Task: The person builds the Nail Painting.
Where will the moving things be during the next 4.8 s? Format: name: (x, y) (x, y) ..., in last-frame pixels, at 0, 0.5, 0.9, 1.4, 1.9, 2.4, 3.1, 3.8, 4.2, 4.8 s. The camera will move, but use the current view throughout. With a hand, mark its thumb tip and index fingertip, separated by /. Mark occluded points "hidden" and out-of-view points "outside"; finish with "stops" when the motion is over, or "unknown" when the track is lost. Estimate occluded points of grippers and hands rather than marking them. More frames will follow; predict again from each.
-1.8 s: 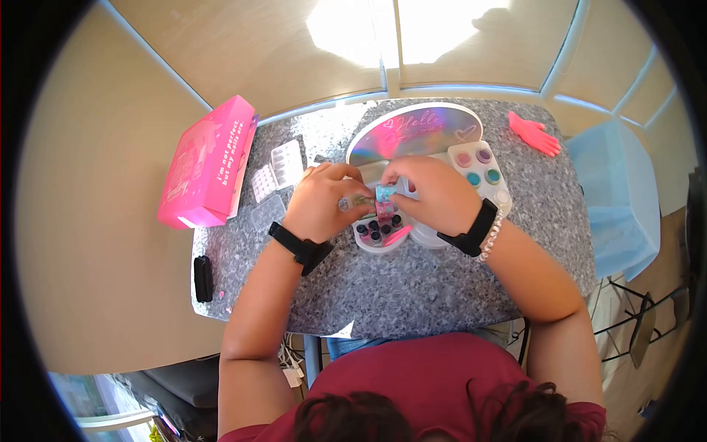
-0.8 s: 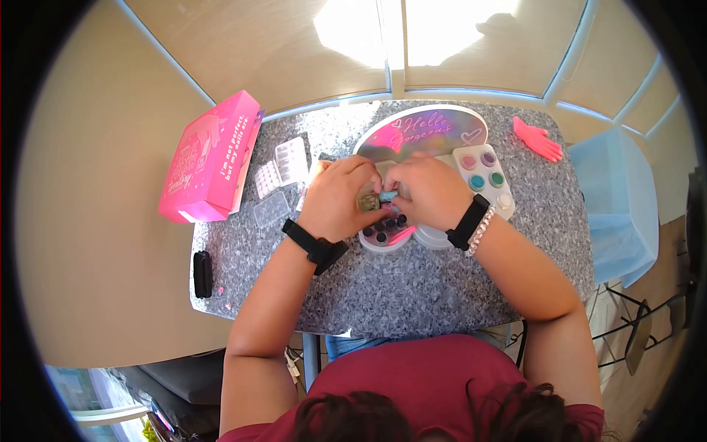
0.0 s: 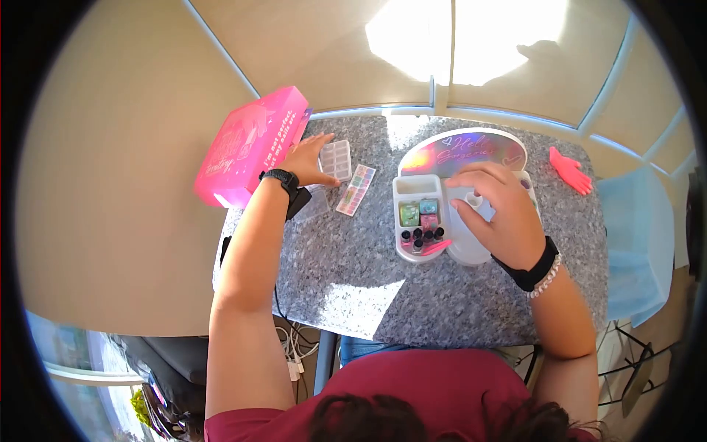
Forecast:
clear compartment case of nail tips: (336, 160) (357, 154) (423, 173) (415, 173) (415, 173) (415, 173) (410, 179) (414, 171) stops
pale pink press-on nail pack: (317, 176) (317, 176) (317, 176) (311, 182) (356, 154) (411, 164) (414, 158) stops
multicolored nail strip pack: (356, 190) (356, 190) (356, 190) (356, 190) (356, 190) (363, 195) (368, 200) (403, 180) (422, 186) (418, 184)
left hand: (335, 182)/(331, 132) (348, 152)/(351, 127) (419, 178)/(423, 154) (309, 187)/(316, 152) (342, 159)/(337, 144) (356, 202)/(343, 175) (357, 209)/(351, 191) (390, 201)/(375, 189) (406, 190)/(400, 183) (404, 187)/(392, 182)
right hand: (460, 201)/(457, 184) (528, 230)/(531, 208) (535, 250)/(540, 228) (526, 250)/(527, 231) (439, 192)/(434, 164) (434, 177)/(431, 170) (429, 173)/(432, 179) (409, 185)/(411, 179) (441, 182)/(443, 177) (436, 185)/(443, 167)

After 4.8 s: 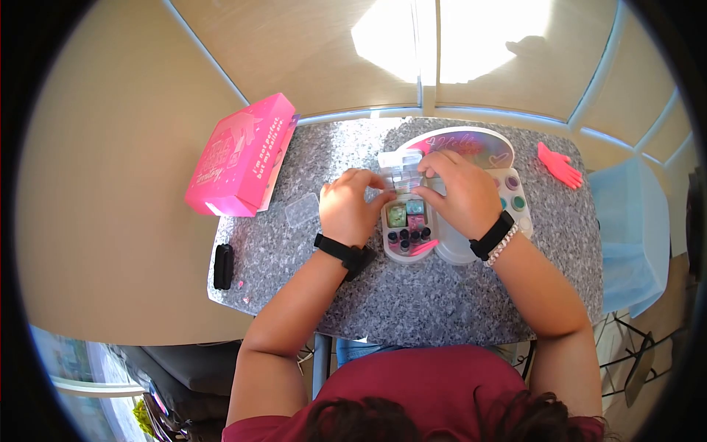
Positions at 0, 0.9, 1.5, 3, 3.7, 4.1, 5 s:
clear compartment case of nail tips: (401, 172) (401, 172) (408, 159) (404, 173) stops
pale pink press-on nail pack: (399, 159) (399, 159) (413, 143) (403, 162) stops
clear plastic lid: (302, 209) (330, 192) (392, 187) hidden hidden hidden hidden
pink practice hand: (559, 166) (559, 166) (559, 166) (562, 185) (469, 190) (464, 192) (456, 200)
left hand: (390, 190)/(378, 185) (328, 198)/(314, 175) (392, 193)/(389, 182) (382, 202)/(377, 174) (393, 219)/(385, 190) (393, 219)/(386, 190) (362, 189)/(367, 173)
right hand: (421, 186)/(427, 169) (404, 193)/(406, 180) (428, 156)/(429, 128) (571, 173)/(553, 169) (465, 210)/(481, 175) (461, 213)/(475, 177) (483, 206)/(508, 171)

